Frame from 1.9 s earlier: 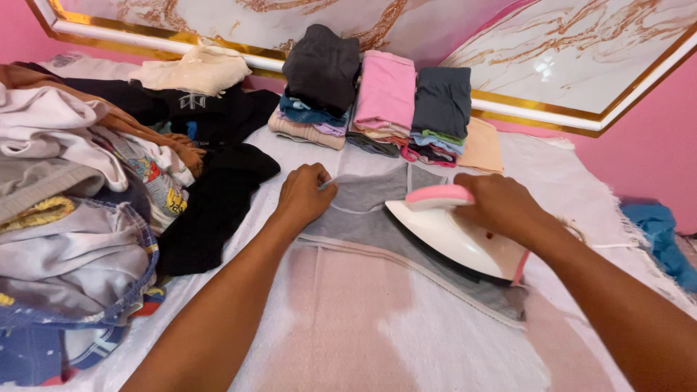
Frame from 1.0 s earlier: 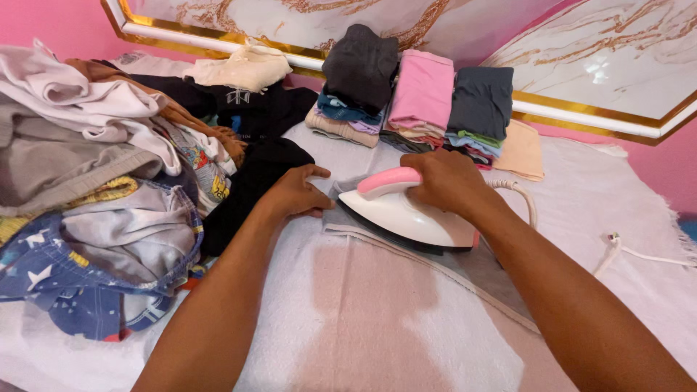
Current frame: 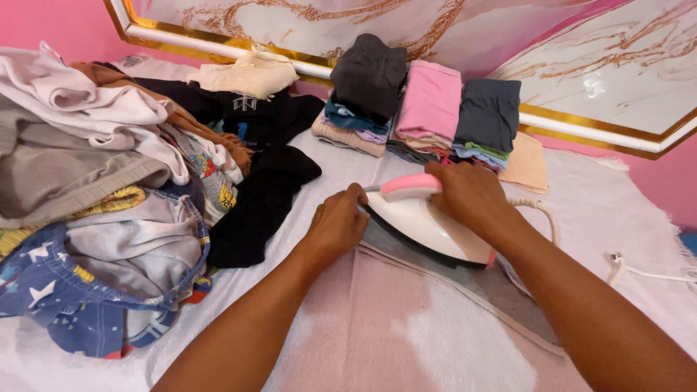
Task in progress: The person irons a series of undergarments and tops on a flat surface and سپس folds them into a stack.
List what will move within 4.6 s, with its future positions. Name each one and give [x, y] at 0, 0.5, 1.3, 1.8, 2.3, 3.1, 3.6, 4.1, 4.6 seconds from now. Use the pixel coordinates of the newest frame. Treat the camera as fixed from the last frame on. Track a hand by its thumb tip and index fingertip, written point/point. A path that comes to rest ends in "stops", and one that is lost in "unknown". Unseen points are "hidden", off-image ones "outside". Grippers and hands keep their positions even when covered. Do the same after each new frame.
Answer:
white and pink iron: [430, 221] [479, 242] [588, 337] [573, 316] [577, 324] [543, 255] [559, 250] [523, 289] [492, 225]
gray underwear with white trim: [441, 267] [427, 240] [465, 237] [465, 237] [462, 237] [467, 244] stops
left hand: [366, 215]/[364, 199] [376, 232]/[367, 205] [383, 237]/[376, 210] [473, 261]/[477, 230] [491, 198]/[493, 195] [482, 235]/[484, 206] [479, 253]/[472, 219] [451, 234]/[451, 209] [432, 238]/[424, 206]
right hand: [436, 197]/[428, 176] [490, 216]/[478, 200] [591, 314]/[591, 293] [596, 296]/[592, 279] [603, 310]/[594, 286] [573, 225]/[564, 212] [587, 225]/[583, 217] [537, 262]/[538, 238] [510, 198]/[510, 186]

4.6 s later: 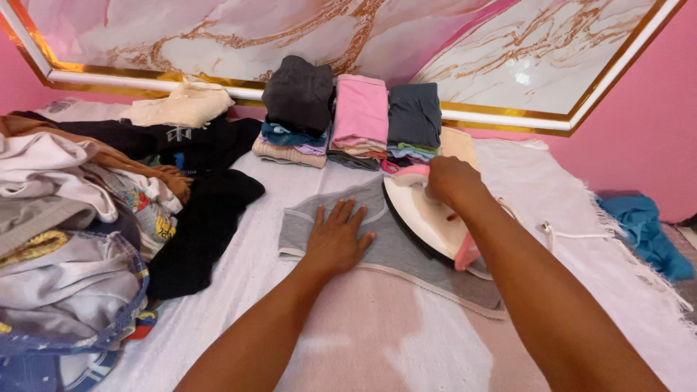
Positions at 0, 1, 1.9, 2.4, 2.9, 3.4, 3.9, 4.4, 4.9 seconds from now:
white and pink iron: [427, 213] [451, 268] [375, 234] [339, 228] [392, 234] [373, 193] [484, 284] [431, 205] [481, 269]
gray underwear with white trim: [387, 242] [387, 242] [344, 242] [383, 229] stops
left hand: [373, 235]/[363, 206] [353, 236]/[346, 207] [275, 216]/[268, 190] [264, 209]/[268, 193] [325, 237]/[325, 225] [343, 250]/[332, 218] [359, 249]/[352, 215] [405, 246]/[390, 212] [401, 247]/[391, 215]
right hand: [436, 185]/[436, 175] [456, 245]/[450, 230] [376, 213]/[367, 201] [344, 211]/[334, 199] [396, 212]/[383, 195] [379, 164]/[366, 149] [490, 255]/[484, 236] [448, 170]/[446, 164] [485, 245]/[487, 234]

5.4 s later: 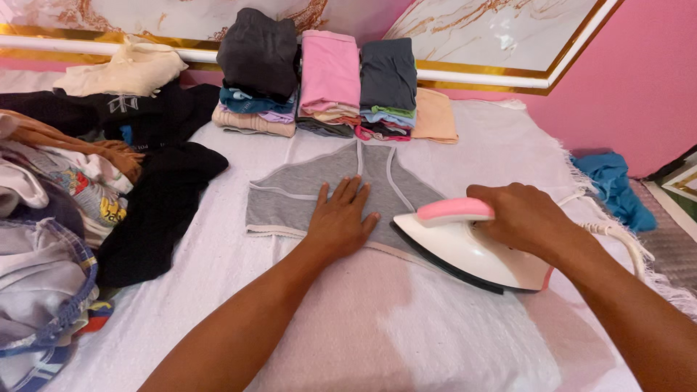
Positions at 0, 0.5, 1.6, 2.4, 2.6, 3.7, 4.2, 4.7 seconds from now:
white and pink iron: [474, 248] [455, 243] [437, 250] [413, 188] [401, 171] [505, 214] [500, 213] [496, 201]
gray underwear with white trim: [354, 198] [354, 198] [354, 198] [354, 198] [354, 198] [374, 207] [391, 212] [372, 224]
left hand: [376, 215]/[366, 184] [362, 212]/[366, 187] [341, 195]/[342, 180] [374, 218]/[361, 184] [373, 217]/[360, 182] [375, 147]/[378, 143] [379, 180]/[377, 174] [356, 241]/[361, 235]
right hand: [481, 230]/[473, 215] [464, 224]/[454, 213] [442, 224]/[439, 211] [420, 161]/[421, 149] [410, 143]/[414, 133] [525, 189]/[524, 181] [521, 183]/[521, 175] [505, 182]/[500, 163]

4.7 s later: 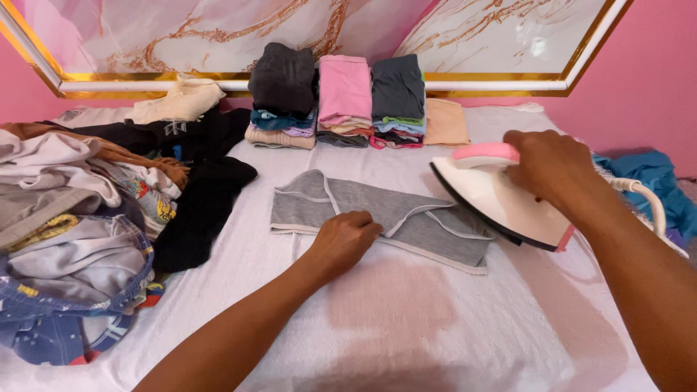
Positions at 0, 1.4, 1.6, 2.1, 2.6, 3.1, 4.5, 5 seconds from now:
white and pink iron: [503, 196] [392, 208] [451, 208] [546, 201] [542, 166] [551, 161] stops
gray underwear with white trim: [379, 216] [354, 217] [369, 211] [382, 215] [382, 215] [385, 218] [352, 208] [363, 196]
left hand: [371, 236]/[376, 231] [355, 244]/[358, 234] [356, 244]/[360, 231] [374, 246]/[380, 233] [385, 249]/[390, 234] [385, 252]/[387, 236] [322, 197]/[294, 172] [327, 166]/[313, 160]
right hand: [512, 178]/[507, 160] [397, 185]/[387, 175] [453, 183]/[450, 173] [566, 178]/[571, 154] [558, 175]/[575, 174] [524, 219]/[528, 214] [387, 194]/[397, 185] [403, 193]/[410, 191]

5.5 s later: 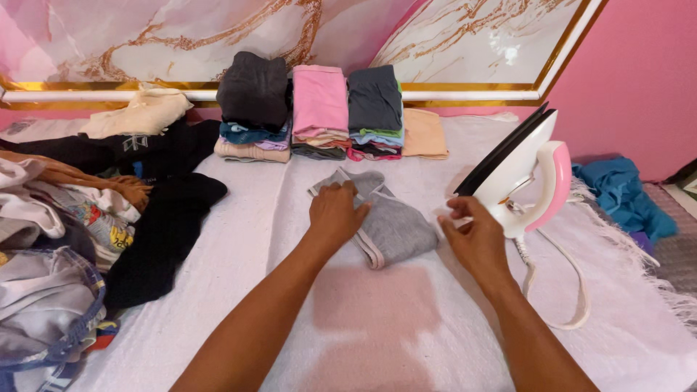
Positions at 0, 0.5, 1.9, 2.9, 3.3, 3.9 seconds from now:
white and pink iron: [514, 174] [509, 171] [402, 234] [377, 231] [415, 235] [424, 210]
gray underwear with white trim: [381, 221] [375, 215] [333, 194] [325, 191] stops
left hand: [367, 205]/[354, 193] [352, 203]/[342, 193] [332, 208]/[325, 196] [306, 200]/[307, 192] [319, 204]/[319, 195] [382, 279]/[382, 254]
right hand: [441, 218]/[451, 205] [521, 192]/[536, 180] [402, 211]/[397, 198] [386, 216]/[374, 206] [419, 220]/[416, 212] [434, 183]/[428, 173]

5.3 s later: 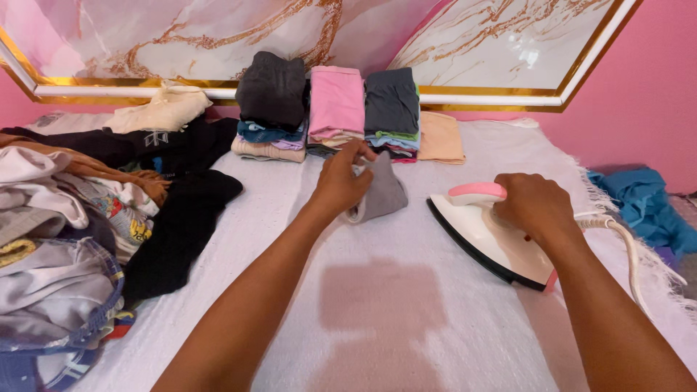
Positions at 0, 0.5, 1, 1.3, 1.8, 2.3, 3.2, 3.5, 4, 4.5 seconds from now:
white and pink iron: [492, 234] [492, 230] [370, 240] [359, 232] [380, 231] [508, 200] [563, 194] [569, 201] stops
gray underwear with white trim: [376, 191] [364, 251] [336, 258] [319, 262] [319, 262] [372, 250] [396, 234] [416, 233] [449, 121] [435, 126]
left hand: [371, 173]/[368, 159] [353, 208]/[346, 194] [286, 182]/[295, 184] [280, 184]/[280, 179] [316, 200]/[310, 187] [354, 237]/[333, 225] [388, 206]/[383, 191] [409, 211]/[411, 191] [390, 195]/[388, 180] [391, 193]/[390, 178]
right hand: [503, 210]/[497, 203] [501, 209]/[496, 197] [370, 216]/[365, 207] [357, 208]/[351, 200] [382, 204]/[379, 195] [517, 186]/[532, 162] [575, 215]/[626, 204] [445, 216]/[467, 177] [474, 112]/[478, 108] [454, 122]/[455, 123]

